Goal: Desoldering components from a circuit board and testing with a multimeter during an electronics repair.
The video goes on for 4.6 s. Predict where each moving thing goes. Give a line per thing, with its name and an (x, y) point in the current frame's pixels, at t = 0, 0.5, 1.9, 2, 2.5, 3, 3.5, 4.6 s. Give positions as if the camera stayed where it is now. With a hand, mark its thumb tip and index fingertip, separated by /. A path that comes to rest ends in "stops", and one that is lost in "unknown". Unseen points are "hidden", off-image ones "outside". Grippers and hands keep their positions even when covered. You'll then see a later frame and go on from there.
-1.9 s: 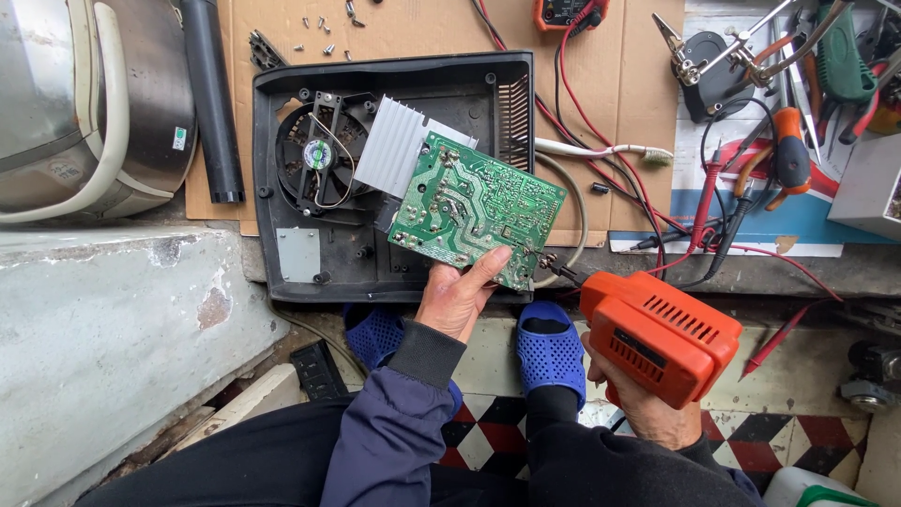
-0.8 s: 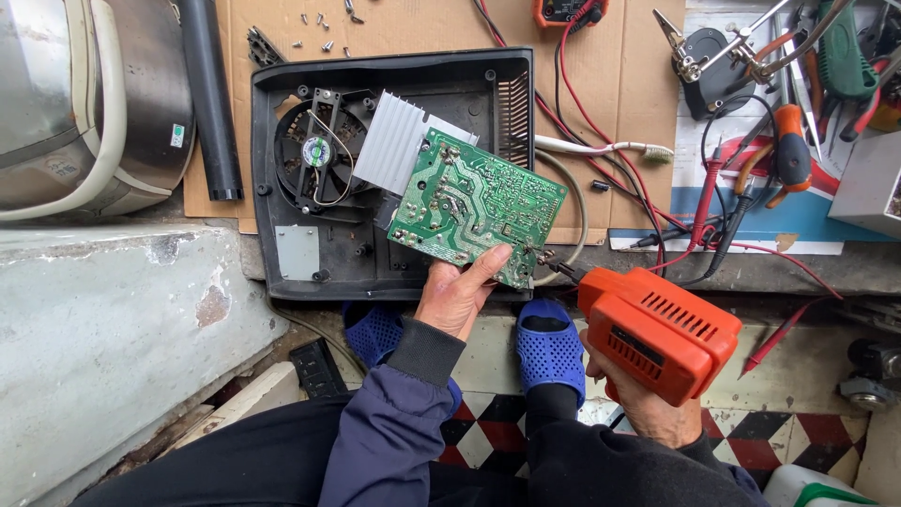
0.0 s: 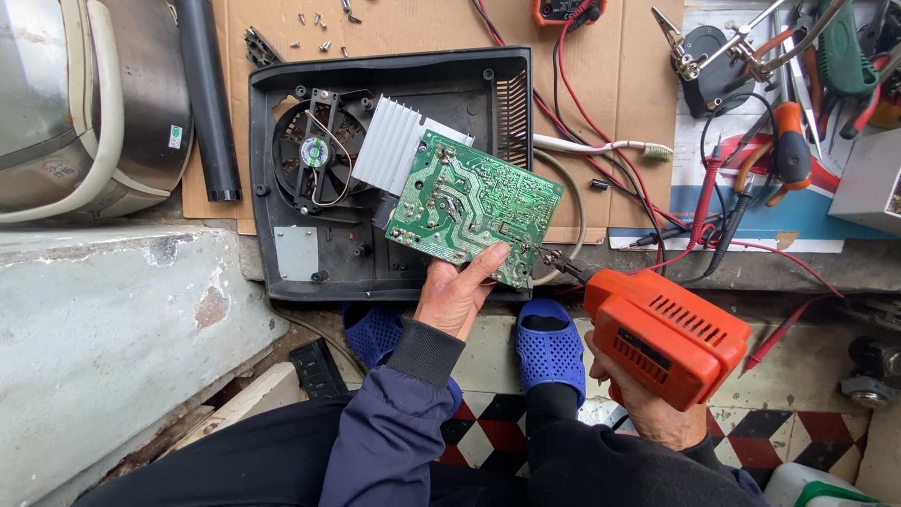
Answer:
circuit board with heatsink: (462, 200) (464, 204) (420, 240) (431, 236) (600, 385) (543, 361) (515, 359) (520, 362)
orange soldering gun: (664, 334) (708, 344) (831, 272) (852, 278) stops
left hand: (500, 258)/(487, 216) (511, 254)/(487, 217) (484, 304)/(454, 244) (495, 306)/(469, 253) (531, 335)/(548, 311) (444, 329)/(420, 277) (470, 337)/(463, 300) (480, 338)/(470, 300)
right hand: (599, 350)/(634, 297) (628, 343)/(685, 287) (816, 294)/(824, 317) (858, 313)/(873, 317) (657, 317)/(608, 319) (598, 377)/(564, 302) (557, 384)/(534, 315) (561, 383)/(534, 315)

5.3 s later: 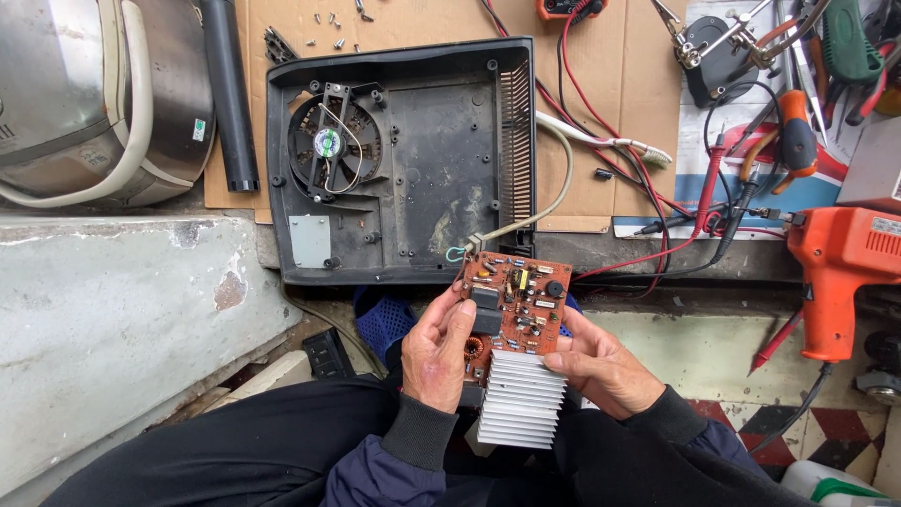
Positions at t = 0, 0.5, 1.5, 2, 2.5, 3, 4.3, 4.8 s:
left hand: (469, 315)/(463, 287) (465, 313)/(466, 285) (481, 314)/(470, 284) (483, 315)/(471, 284) (489, 317)/(473, 283) (482, 313)/(472, 283) (486, 313)/(478, 283) (498, 308)/(484, 290)
right hand: (553, 365)/(532, 301) (553, 365)/(537, 304) (546, 363)/(538, 302) (550, 358)/(542, 299) (549, 359)/(541, 303) (552, 360)/(545, 306) (553, 356)/(544, 311) (556, 354)/(546, 323)

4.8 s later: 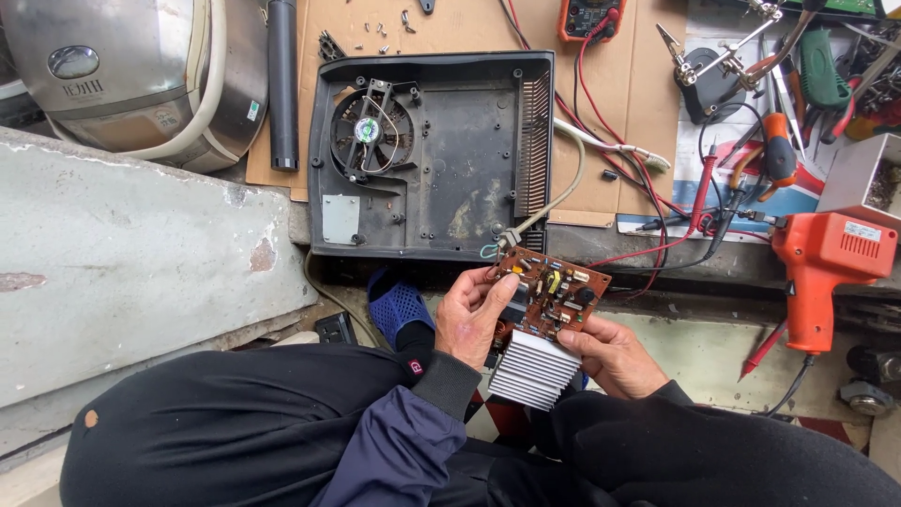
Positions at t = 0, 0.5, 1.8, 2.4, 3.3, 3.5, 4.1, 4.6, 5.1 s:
left hand: (515, 283)/(502, 272) (513, 276)/(499, 275) (495, 270)/(499, 261) (491, 275)/(498, 258) (501, 274)/(502, 265) (508, 276)/(507, 266) (512, 278)/(510, 269) (502, 276)/(501, 267) (495, 274)/(496, 266)

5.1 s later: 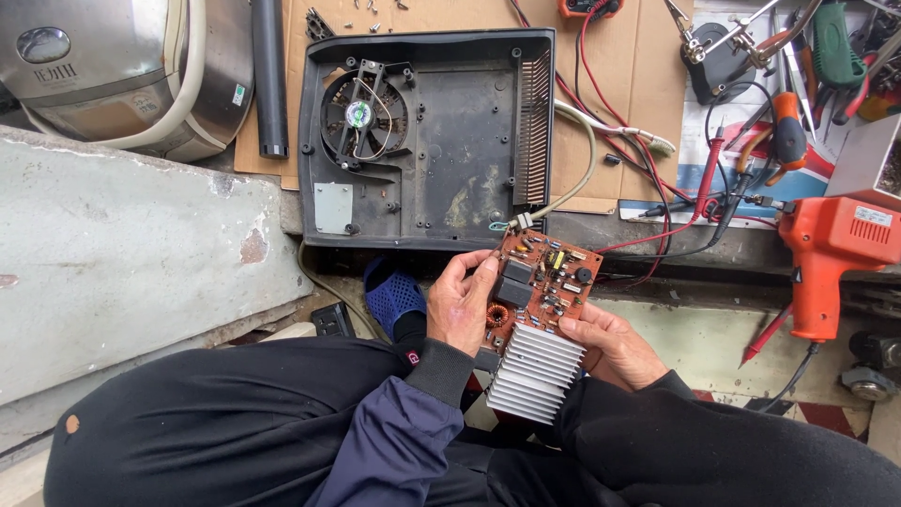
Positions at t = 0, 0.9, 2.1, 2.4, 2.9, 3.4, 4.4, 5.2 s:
left hand: (495, 262)/(495, 254) (494, 261)/(494, 251) (514, 283)/(497, 253) (513, 281)/(498, 251) (513, 282)/(497, 251) (514, 282)/(497, 253) (512, 282)/(496, 253) (519, 283)/(499, 248)

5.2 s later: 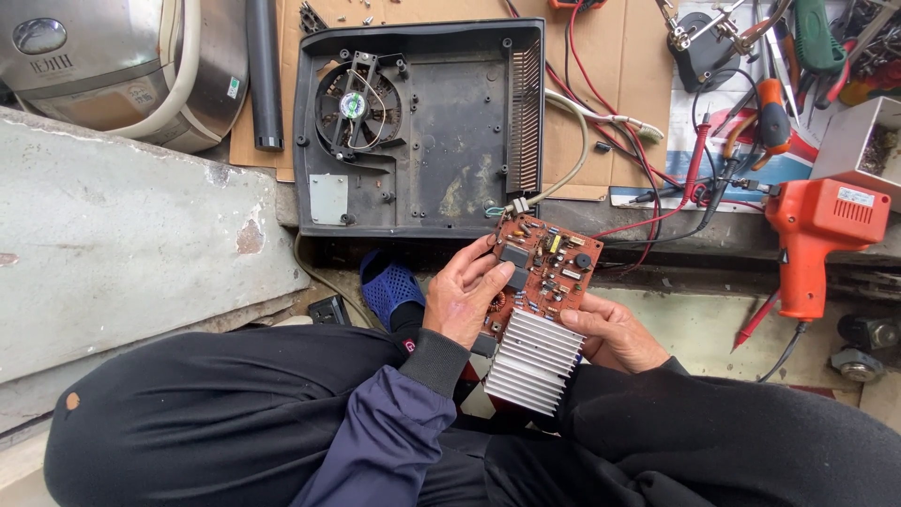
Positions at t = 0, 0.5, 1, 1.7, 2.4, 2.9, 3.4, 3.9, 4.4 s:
circuit board with heatsink: (539, 307) (540, 306) (546, 295) (512, 251) (536, 258) (540, 248) (552, 180) (542, 201) (554, 186)
left hand: (514, 266)/(494, 234) (516, 267)/(496, 233) (540, 258)/(490, 200) (492, 221)/(468, 195) (495, 202)/(488, 173) (499, 203)/(495, 181) (481, 187)/(478, 176) (471, 191)/(465, 186) (479, 177)/(473, 168)
right hand: (569, 317)/(555, 287) (569, 317)/(555, 289) (573, 317)/(566, 289) (596, 222)/(588, 199) (567, 240)/(561, 221) (556, 222)/(552, 210) (559, 152)/(562, 139) (671, 120)/(679, 64) (506, 220)/(518, 179)

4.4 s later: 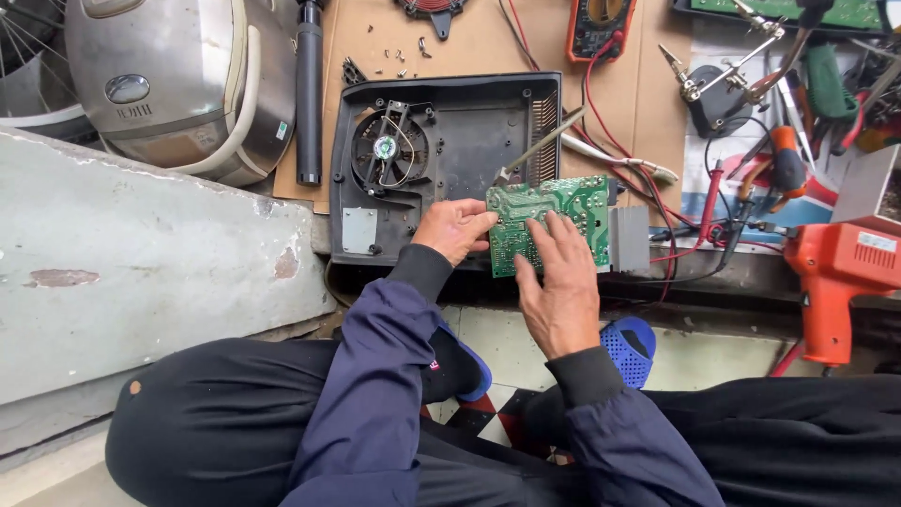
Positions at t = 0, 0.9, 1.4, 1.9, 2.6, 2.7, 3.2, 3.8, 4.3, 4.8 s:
circuit board with heatsink: (563, 227) (561, 225) (553, 230) (556, 226) (539, 226) (544, 227) (554, 229) (563, 245) (574, 246) (575, 247)
long metal tweezers: (795, 123) (795, 123) (795, 123) (795, 123) (795, 123) (783, 104) (730, 168) (682, 231) (593, 234) (573, 251)
left hand: (495, 218)/(490, 211) (496, 227)/(492, 224) (496, 229)/(491, 224) (500, 229)/(498, 211) (480, 219)/(485, 211) (481, 222)/(492, 212) (494, 225)/(502, 214) (507, 239)/(504, 229) (517, 246)/(514, 234) (520, 247)/(520, 237)
right hand: (520, 256)/(531, 220) (509, 264)/(516, 226) (511, 266)/(518, 229) outside (729, 159)/(739, 156) (718, 162)/(744, 157) (721, 202)/(716, 203) (589, 228)/(590, 221) (538, 233)/(538, 226) (524, 238)/(526, 231)

